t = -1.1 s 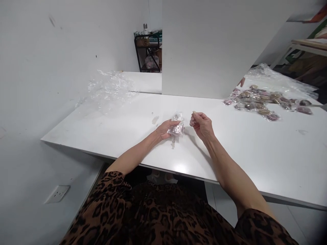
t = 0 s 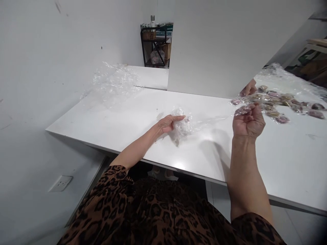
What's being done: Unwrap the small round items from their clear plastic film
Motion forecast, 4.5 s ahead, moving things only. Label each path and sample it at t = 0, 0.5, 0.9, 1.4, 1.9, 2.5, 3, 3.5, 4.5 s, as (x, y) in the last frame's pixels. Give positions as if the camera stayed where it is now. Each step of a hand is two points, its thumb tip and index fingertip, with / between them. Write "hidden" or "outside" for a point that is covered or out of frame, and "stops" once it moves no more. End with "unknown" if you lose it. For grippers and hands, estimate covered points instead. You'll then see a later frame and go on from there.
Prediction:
clear plastic film: (184, 125) (181, 119) (188, 118) (191, 125) (194, 119) (192, 123) (184, 124) (184, 116) (179, 113)
purple round item: hidden hidden hidden (198, 128) (201, 125) (195, 128) (185, 125) (180, 114) (178, 117)
left hand: (186, 117)/(185, 117) (180, 108)/(179, 109) (188, 115)/(186, 113) (186, 111)/(176, 116) (181, 112)/(172, 110) (200, 117)/(194, 113) (189, 111)/(187, 111) (176, 102)/(174, 102) (172, 104)/(175, 104)
right hand: (257, 97)/(253, 100) (225, 107)/(226, 107) (198, 114)/(199, 118) (222, 101)/(224, 109) (220, 95)/(224, 100) (194, 111)/(193, 103) (202, 119)/(207, 101) (197, 123)/(197, 127) (194, 102)/(194, 101)

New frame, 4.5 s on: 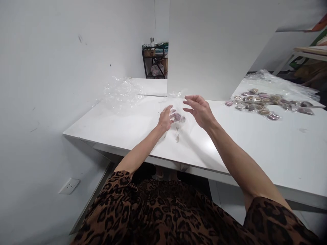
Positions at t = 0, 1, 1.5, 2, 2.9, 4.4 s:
clear plastic film: (177, 113) (169, 125) (170, 128) (174, 121) (175, 109) (138, 101)
purple round item: (177, 117) (174, 130) (174, 129) (177, 115) (170, 117) (176, 123)
grey-brown round item: (182, 120) (180, 124) (179, 123) (178, 122) (177, 122) (190, 129)
left hand: (171, 106)/(173, 106) (161, 121)/(157, 105) (175, 119)/(173, 117) (178, 95)/(175, 103) (170, 79)/(177, 85) (135, 70)/(140, 77)
right hand: (187, 101)/(188, 101) (178, 108)/(176, 103) (188, 112)/(184, 111) (186, 119)/(186, 120) (196, 120)/(199, 120) (184, 130)/(185, 124)

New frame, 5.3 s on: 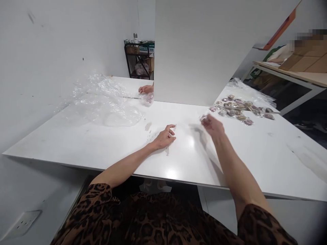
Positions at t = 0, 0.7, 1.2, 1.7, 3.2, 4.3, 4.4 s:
clear plastic film: (148, 99) (148, 99) (148, 99) hidden (179, 128) (174, 137) (176, 134)
left hand: (176, 138)/(175, 127) (141, 122)/(138, 118) (147, 104)/(140, 102) unknown
right hand: (207, 108)/(208, 115) (182, 128)/(182, 128) (181, 128)/(180, 128) (181, 126)/(179, 127) (186, 123)/(186, 126) (180, 130)/(182, 129) (182, 126)/(185, 128)

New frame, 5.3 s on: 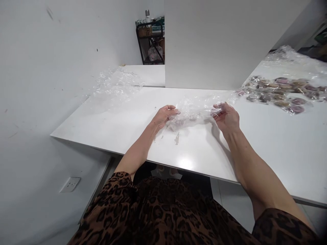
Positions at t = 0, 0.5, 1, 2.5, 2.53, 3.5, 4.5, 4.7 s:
clear plastic film: (194, 112) (187, 117) (175, 118) (197, 75) (199, 80) hidden (102, 91) (102, 91)
pink round item: (175, 125) (178, 114) (181, 101) (182, 118) (182, 118) (182, 118) (186, 120) hidden
pink round item: hidden hidden (174, 115) (190, 134) (190, 134) (188, 133) (188, 123) hidden
left hand: (179, 110)/(175, 109) (178, 108)/(179, 111) (165, 97)/(169, 99) (171, 1)/outside (180, 13)/(205, 10) unknown
right hand: (221, 101)/(222, 105) (215, 104)/(221, 99) (184, 142)/(181, 141) (208, 103)/(208, 101) (208, 104)/(207, 100) (182, 137)/(180, 127) (183, 123)/(192, 120) unknown

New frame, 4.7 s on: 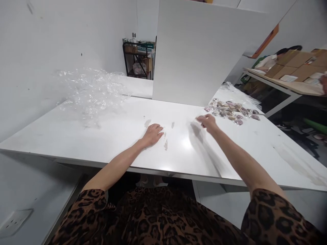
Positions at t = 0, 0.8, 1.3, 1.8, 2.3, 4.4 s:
clear plastic film: hidden (148, 101) (158, 111) (169, 124) (180, 126) (188, 143)
grey-brown round item: hidden (150, 102) hidden hidden hidden (187, 138)
left hand: (162, 133)/(163, 130) (143, 116)/(144, 113) (153, 103)/(154, 101) (163, 111)/(161, 114) (167, 122)/(165, 124) (193, 137)/(184, 136)

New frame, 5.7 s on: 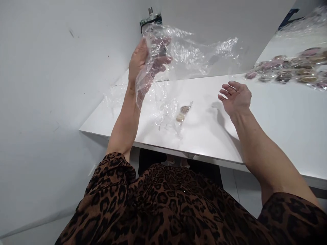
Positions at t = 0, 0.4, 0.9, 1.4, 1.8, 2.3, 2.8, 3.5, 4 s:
clear plastic film: (171, 65) (191, 115) (143, 82) (127, 86) stops
tan round item: (180, 118) (180, 118) (180, 118) (180, 118) (182, 115) (187, 105) (192, 111) hidden hidden
grey-brown round item: (184, 109) (184, 109) (184, 109) (186, 108) (189, 107) (191, 100) (197, 108) (279, 80) hidden
left hand: (142, 42)/(157, 37) (198, 96)/(199, 91) (129, 57)/(130, 60) (172, 111)/(171, 106) (182, 118)/(184, 114) (183, 91)/(188, 98) (192, 104)/(190, 105) (195, 114)/(198, 108) (194, 113)/(196, 109)
right hand: (233, 83)/(231, 82) (198, 106)/(196, 97) (194, 105)/(192, 102) (186, 113)/(184, 105) (188, 112)/(187, 110) (193, 101)/(196, 106) (191, 110)/(197, 110) (270, 87)/(272, 86) unknown

